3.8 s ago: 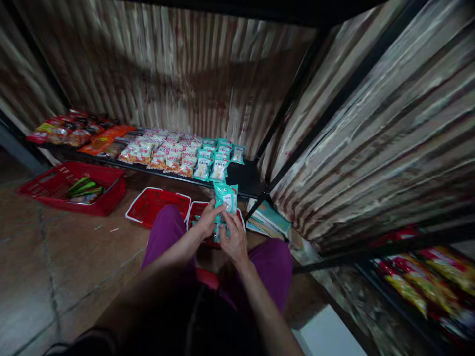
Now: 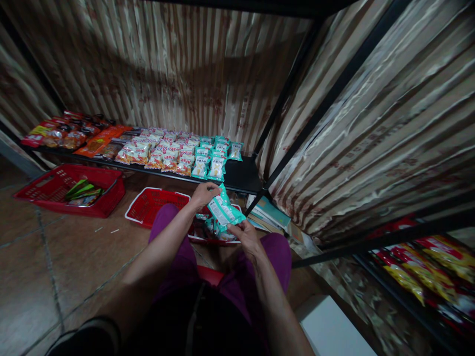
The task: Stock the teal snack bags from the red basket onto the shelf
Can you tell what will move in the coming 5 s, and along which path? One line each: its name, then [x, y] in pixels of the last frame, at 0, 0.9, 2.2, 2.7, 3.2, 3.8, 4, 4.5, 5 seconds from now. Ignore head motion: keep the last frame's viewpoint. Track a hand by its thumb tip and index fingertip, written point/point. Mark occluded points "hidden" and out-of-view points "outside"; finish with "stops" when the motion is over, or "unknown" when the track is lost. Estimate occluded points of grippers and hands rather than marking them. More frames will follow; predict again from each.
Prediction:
teal snack bag: [225, 211] [228, 213] [222, 215] [231, 208] [230, 205] [236, 211] [239, 210] [229, 217] [226, 217]
left hand: [223, 190]/[221, 192] [223, 192]/[215, 193] [213, 187]/[213, 189] [219, 194]/[218, 197] [231, 209]/[228, 201] [235, 217]/[230, 202] [236, 216]/[231, 201] [227, 194]/[224, 200] [227, 191]/[222, 200]
right hand: [228, 225]/[230, 218] [245, 216]/[243, 218] [220, 231]/[227, 208] [241, 213]/[236, 210] unknown

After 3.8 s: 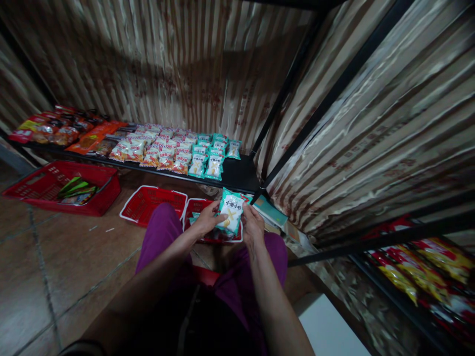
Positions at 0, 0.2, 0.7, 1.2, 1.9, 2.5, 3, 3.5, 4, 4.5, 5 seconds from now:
teal snack bag: [232, 212] [235, 211] [225, 218] [222, 218] [231, 212] [230, 202] [233, 191] [236, 180] [242, 163] [239, 154] [238, 153]
left hand: [231, 218]/[227, 202] [232, 217]/[227, 202] [224, 195]/[220, 201] [223, 191]/[218, 200] [229, 215]/[229, 217] [224, 204]/[224, 204] [228, 192]/[227, 193] [232, 179]/[229, 181] [236, 169]/[233, 163] [236, 162]/[232, 156] [236, 159]/[232, 154]
right hand: [244, 203]/[244, 204] [247, 202]/[246, 204] [238, 208]/[238, 208] [238, 207]/[236, 207] [247, 201]/[245, 203] [242, 198]/[238, 198] [237, 202]/[238, 200] [239, 191]/[241, 189] [244, 170]/[246, 170] [242, 161]/[244, 161] [241, 161]/[241, 160]

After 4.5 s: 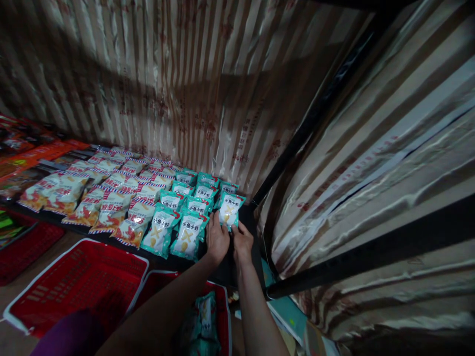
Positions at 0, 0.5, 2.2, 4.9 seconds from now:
teal snack bag: [229, 211] [228, 204] [227, 201] [209, 233]
right hand: [233, 224]/[236, 219] [232, 218]/[233, 213] [229, 212]/[238, 206] outside/[201, 349]

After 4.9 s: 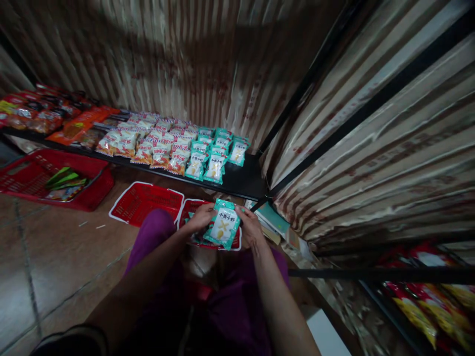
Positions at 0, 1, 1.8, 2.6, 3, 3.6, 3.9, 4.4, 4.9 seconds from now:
teal snack bag: [224, 223] [224, 229] [219, 219] [221, 212] [225, 211] [219, 209] [221, 207] [218, 219] [218, 220]
right hand: [237, 207]/[235, 207] [239, 206]/[237, 206] [236, 204]/[232, 205] [234, 213]/[236, 211] [238, 210]/[239, 210] [226, 228]/[228, 223] [228, 229]/[229, 221] [229, 239]/[228, 232] [232, 240]/[231, 233]

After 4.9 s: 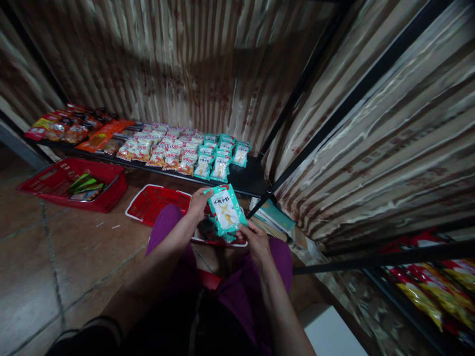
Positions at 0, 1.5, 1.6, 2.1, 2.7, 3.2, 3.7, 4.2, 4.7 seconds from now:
teal snack bag: [226, 210] [221, 209] [221, 210] [228, 221] [224, 215] [225, 215] [232, 210] [228, 204] [234, 205]
left hand: [215, 192]/[211, 192] [216, 193]/[215, 197] [216, 193]/[214, 196] [226, 203]/[226, 206] [219, 198]/[219, 201] [221, 198]/[221, 200] [228, 215]/[229, 214] stops
right hand: [238, 225]/[237, 222] [223, 237]/[215, 222] [227, 236]/[219, 221] [243, 205]/[243, 206] [236, 217]/[234, 218] [235, 220]/[236, 219] [241, 215]/[241, 216] [237, 219]/[237, 217] [237, 223]/[238, 220]

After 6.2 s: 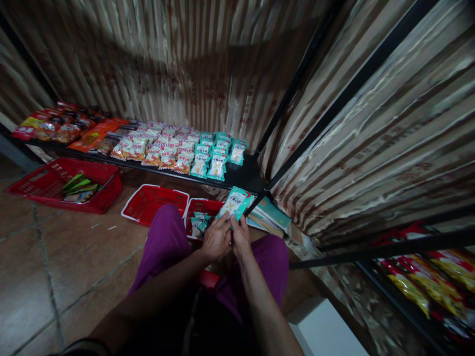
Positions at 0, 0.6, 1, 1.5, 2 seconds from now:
teal snack bag: [236, 206] [236, 210] [237, 195] [247, 171] [245, 156]
left hand: [227, 232]/[235, 220] [222, 216]/[221, 215] [227, 202]/[225, 202] [237, 180]/[236, 175] [239, 170]/[235, 162]

